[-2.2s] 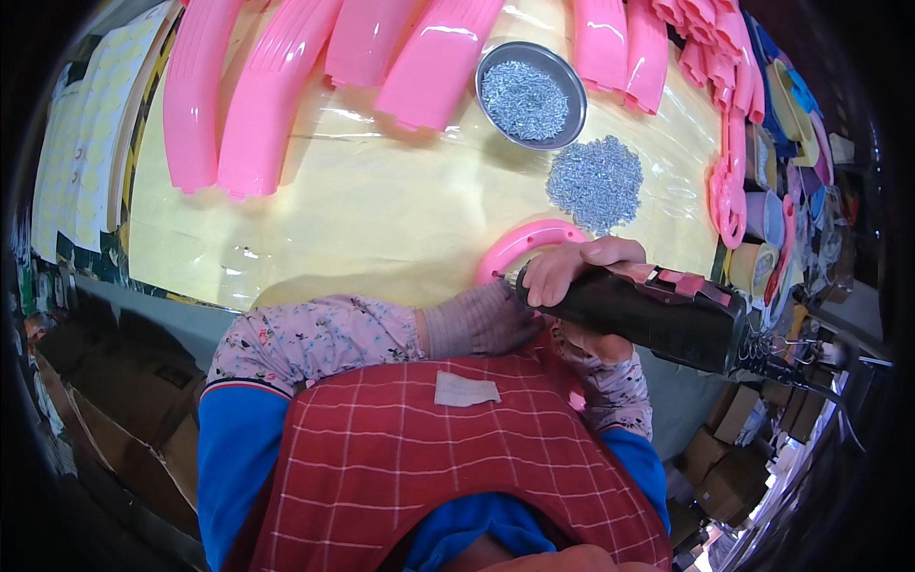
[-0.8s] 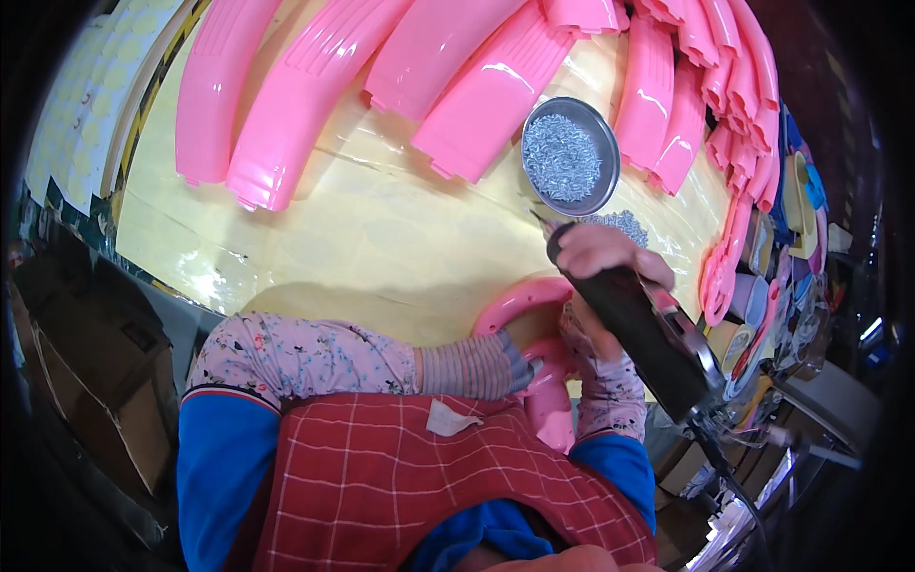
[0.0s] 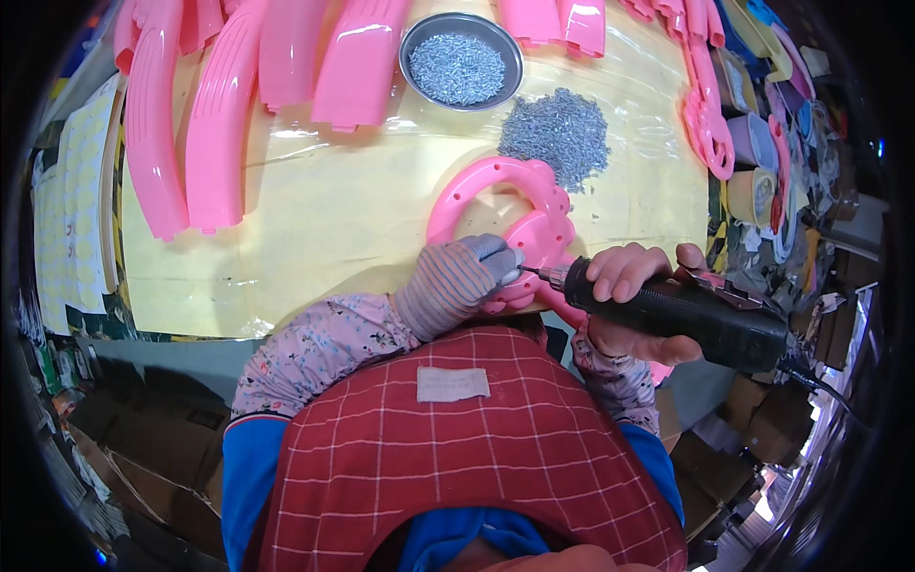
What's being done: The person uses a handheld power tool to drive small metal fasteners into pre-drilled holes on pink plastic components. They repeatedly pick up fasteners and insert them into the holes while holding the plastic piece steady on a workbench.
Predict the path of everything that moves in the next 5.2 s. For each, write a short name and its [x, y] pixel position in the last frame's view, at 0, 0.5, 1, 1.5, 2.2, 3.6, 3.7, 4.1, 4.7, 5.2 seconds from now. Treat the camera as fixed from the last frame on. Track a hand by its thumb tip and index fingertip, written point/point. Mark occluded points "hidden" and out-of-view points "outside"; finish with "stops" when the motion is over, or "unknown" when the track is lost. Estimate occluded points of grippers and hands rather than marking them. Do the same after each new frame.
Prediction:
black electric screwdriver: [672, 310] [672, 311] [674, 313] [666, 291] [694, 232] [711, 180] stops
pink plastic piece with ring handle: [560, 297] [559, 300] [556, 296] [564, 291] [572, 276] [503, 221] stops
handful of small screws: hidden hidden hidden hidden hidden [448, 167] [450, 186] [418, 245] [423, 300] [482, 256]
left hand: [503, 283]/[521, 258] [508, 284]/[524, 254] [505, 287]/[524, 249] [488, 311]/[501, 270] [493, 310]/[506, 265] [419, 130]/[474, 129] [418, 152]/[475, 156] [372, 208]/[450, 218] [387, 262]/[460, 267] [459, 219]/[516, 239]
right hand: [696, 377]/[693, 235] [694, 381]/[693, 240] [689, 383]/[691, 243] [657, 352]/[652, 206] [716, 245]/[676, 155] [475, 161]/[465, 149] [485, 180]/[473, 169] [471, 201]/[467, 185] [479, 261]/[468, 248] [521, 252]/[524, 240]

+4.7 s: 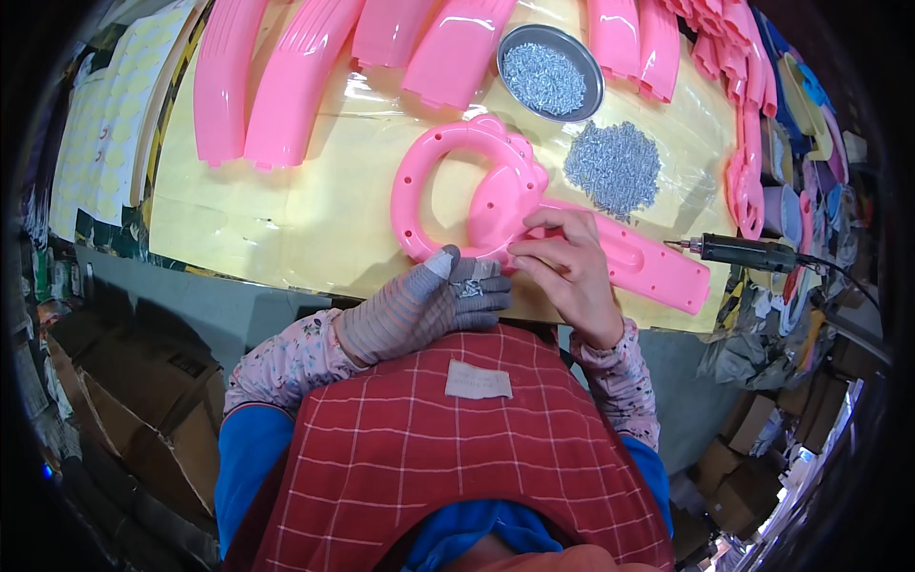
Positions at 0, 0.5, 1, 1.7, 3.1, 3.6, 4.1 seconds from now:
handful of small screws: [469, 287] [535, 259] [542, 269] [589, 267] [581, 301] [627, 297] [640, 280]
left hand: [449, 241]/[507, 265] [526, 217]/[564, 251] [536, 225]/[578, 262] [586, 230]/[611, 264] [587, 266]/[604, 296] [641, 264]/[646, 290] [648, 247]/[654, 281]
right hand: [524, 264]/[518, 249] [566, 264]/[572, 254] [553, 286]/[559, 273] [599, 277]/[606, 267] [606, 292]/[616, 280] [625, 304]/[634, 294] [646, 286]/[659, 277]

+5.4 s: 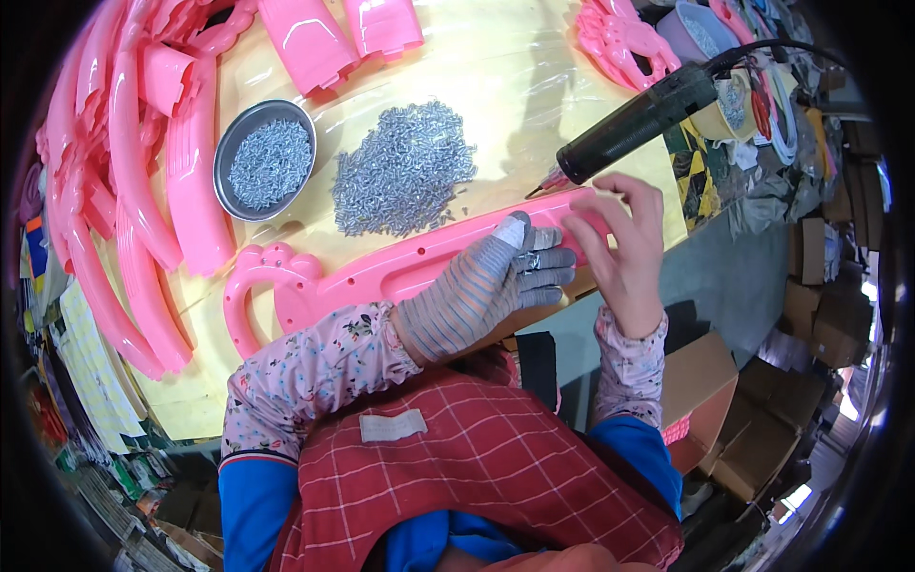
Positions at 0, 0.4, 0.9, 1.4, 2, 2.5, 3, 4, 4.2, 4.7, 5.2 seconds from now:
black electric screwdriver: [632, 126] [632, 126] [632, 126] [632, 126] [609, 101] [320, 269] [310, 337] [289, 304] [291, 315] [290, 312] [364, 313]
pink plastic piece with ring handle: [383, 275] [383, 275] [383, 275] [408, 273] [434, 319] [429, 301] [429, 293] [435, 282] [422, 291] [429, 292] [444, 298]
handful of small screws: [529, 262] [479, 279] hidden hidden hidden hidden hidden hidden hidden hidden hidden
left hand: [514, 215]/[565, 241] [441, 230]/[511, 252] [237, 204]/[263, 162] [417, 315]/[401, 231] [458, 363]/[451, 308] [490, 334]/[496, 313] [501, 316]/[511, 285] [500, 316]/[510, 296] [501, 306]/[502, 271] [493, 325]/[506, 298] [504, 340]/[517, 302]
right hand: [568, 228]/[581, 212] [575, 280]/[584, 265] [612, 262]/[615, 249] [573, 313]/[558, 303] [598, 77]/[593, 71] [299, 309]/[324, 156] [307, 389]/[291, 232] [299, 364]/[275, 214] [290, 365]/[275, 219] [282, 353]/[274, 212] [343, 375]/[330, 243]

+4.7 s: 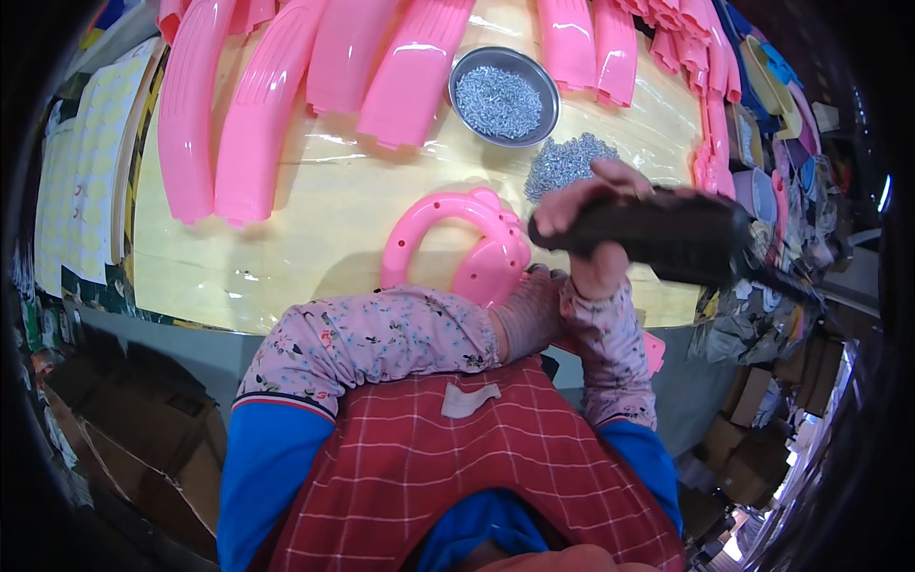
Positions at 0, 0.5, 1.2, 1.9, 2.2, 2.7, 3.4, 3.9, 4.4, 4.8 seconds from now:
black electric screwdriver: [640, 236] [636, 259] [670, 295] [589, 327] [587, 309] [580, 277] [625, 303] [605, 307] [631, 291] [660, 319]
pink plastic piece with ring handle: [510, 282] [517, 293] [529, 283] [515, 255] [510, 250] [505, 230] [517, 264] [501, 257] [505, 257] [543, 297]
left hand: [560, 329]/[577, 312] [554, 346]/[579, 319] [575, 335]/[589, 327] [439, 308]/[433, 275] [443, 304]/[439, 269] [443, 306]/[433, 272] [439, 308]/[429, 276] [433, 313]/[431, 271] [436, 317]/[436, 265] [520, 298]/[541, 260]
right hand: [611, 259]/[588, 158] [606, 299]/[586, 204] [656, 330]/[633, 228] [522, 369]/[494, 285] [554, 366]/[516, 255] [522, 351]/[491, 252] [591, 341]/[568, 248] [541, 347]/[525, 269] [599, 348]/[578, 231] [630, 353]/[633, 259]

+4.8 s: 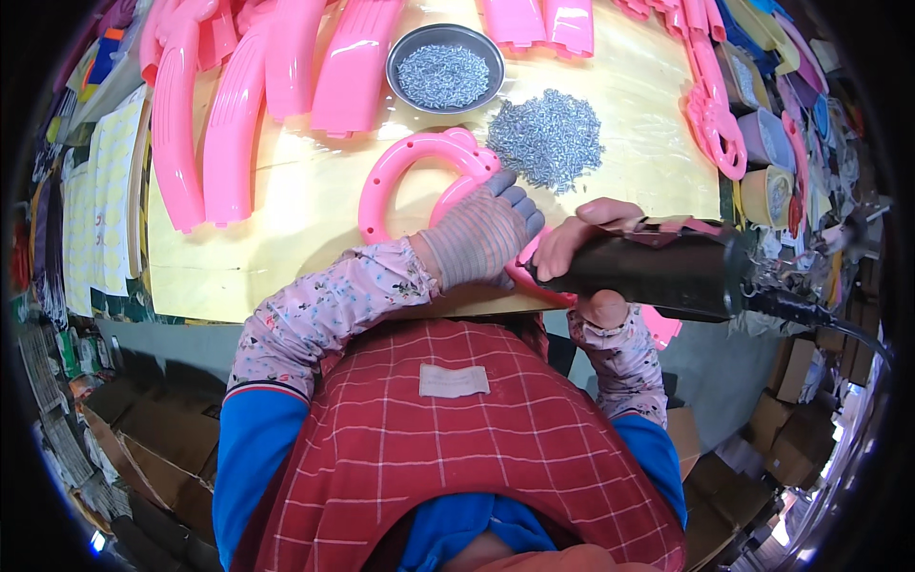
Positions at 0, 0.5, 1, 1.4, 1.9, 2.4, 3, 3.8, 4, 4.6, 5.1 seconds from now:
black electric screwdriver: [640, 266] [615, 291] [705, 260] [646, 249] [645, 326] [720, 274] [708, 263] [682, 315] [718, 300] [715, 242] [718, 303]
pink plastic piece with ring handle: [529, 266] [505, 233] [500, 242] [481, 240] [484, 244] [452, 240] [457, 235] [456, 234] [423, 226] [430, 222] [428, 231]
left hand: [506, 270]/[522, 227] [523, 255]/[519, 233] [497, 290]/[480, 216] [519, 282]/[514, 230] [516, 286]/[518, 216] [520, 290]/[534, 205] [549, 282]/[552, 211] [568, 264]/[584, 201] [528, 279]/[553, 205] [504, 277]/[531, 203] [495, 282]/[527, 200]
right hand: [594, 305]/[586, 197] [547, 343]/[528, 251] [715, 313]/[703, 183] [569, 271]/[574, 199] [578, 350]/[579, 263] [707, 325]/[718, 211] [684, 308]/[682, 200] [626, 345]/[613, 273] [695, 352]/[702, 240] [688, 271]/[671, 195] [678, 329]/[670, 245]

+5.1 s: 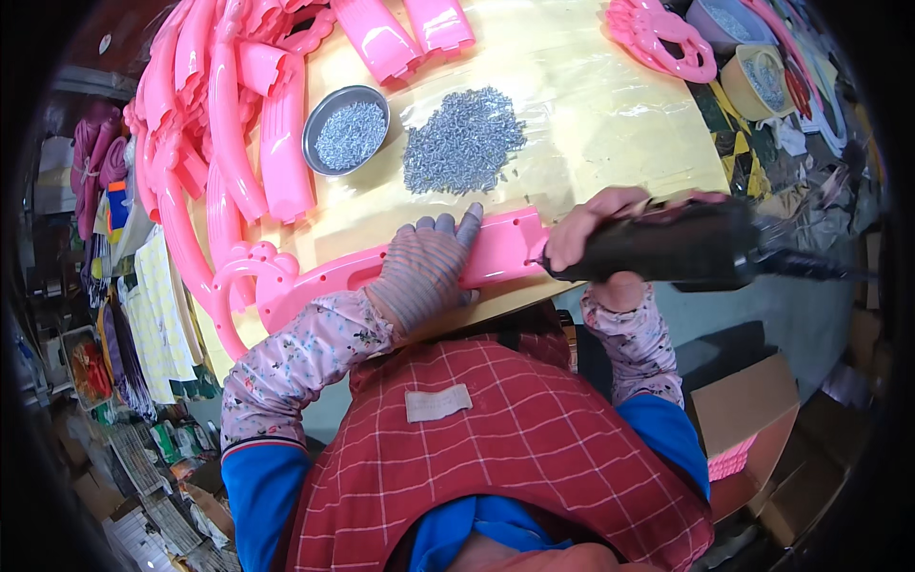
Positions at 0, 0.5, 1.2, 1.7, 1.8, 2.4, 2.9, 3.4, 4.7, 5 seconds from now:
black electric screwdriver: [653, 247] [651, 102] [654, 76] stops
pink plastic piece with ring handle: [360, 275] [357, 289] [279, 243] [178, 41] [178, 41] hidden hidden hidden hidden hidden
pink plastic piece with ring handle: [638, 17] [638, 17] [638, 17] [638, 17] [638, 17] outside [458, 64] [409, 322] [423, 338] [453, 316]
left hand: [468, 295]/[469, 207] [355, 342]/[342, 258] [200, 298]/[265, 256] [249, 287]/[286, 256] [246, 292]/[282, 261] [355, 253]/[399, 215] [410, 230]/[394, 165] [262, 321]/[312, 315] [405, 367]/[396, 333] [383, 276]/[392, 265]
right hand: [618, 298]/[587, 197] [664, 83]/[622, 82] [466, 204]/[436, 146] [222, 48]/[241, 22] [301, 11]/outside [547, 40]/[595, 8] [487, 157]/[462, 109] [460, 360]/[426, 272] [444, 344]/[423, 307] [434, 258]/[438, 224]

